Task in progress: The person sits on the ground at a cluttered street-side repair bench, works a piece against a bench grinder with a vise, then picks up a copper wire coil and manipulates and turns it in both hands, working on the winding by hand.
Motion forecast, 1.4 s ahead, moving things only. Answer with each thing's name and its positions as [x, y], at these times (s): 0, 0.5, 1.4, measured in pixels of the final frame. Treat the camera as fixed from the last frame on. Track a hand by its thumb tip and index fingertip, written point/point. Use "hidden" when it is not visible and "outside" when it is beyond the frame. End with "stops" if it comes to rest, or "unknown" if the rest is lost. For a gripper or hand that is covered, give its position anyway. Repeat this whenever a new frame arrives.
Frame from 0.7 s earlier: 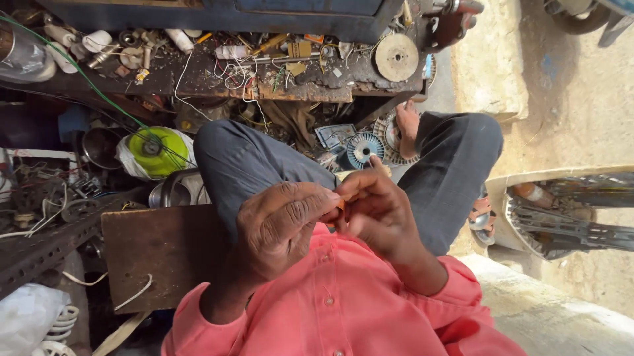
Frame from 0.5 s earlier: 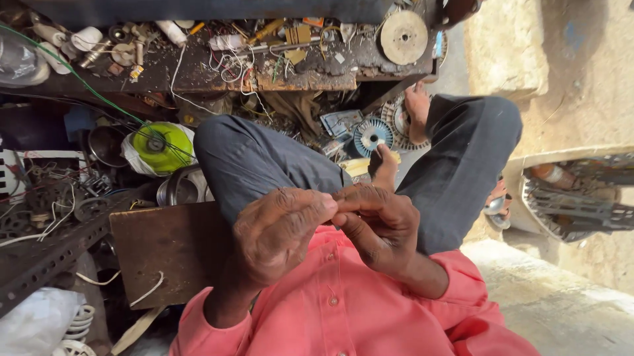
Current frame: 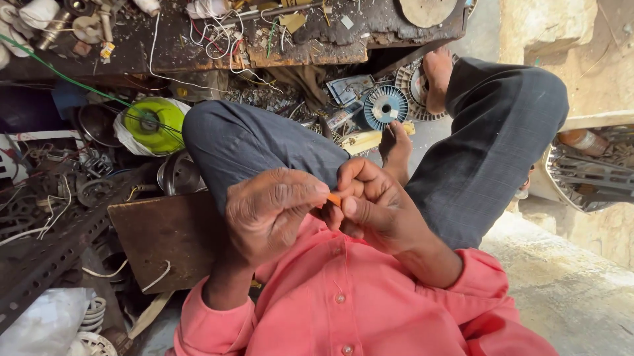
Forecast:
copper wire coil: [334, 201] [334, 180] [322, 178]
left hand: [320, 195]/[320, 189] [336, 198]/[297, 137] [301, 149]/[281, 154]

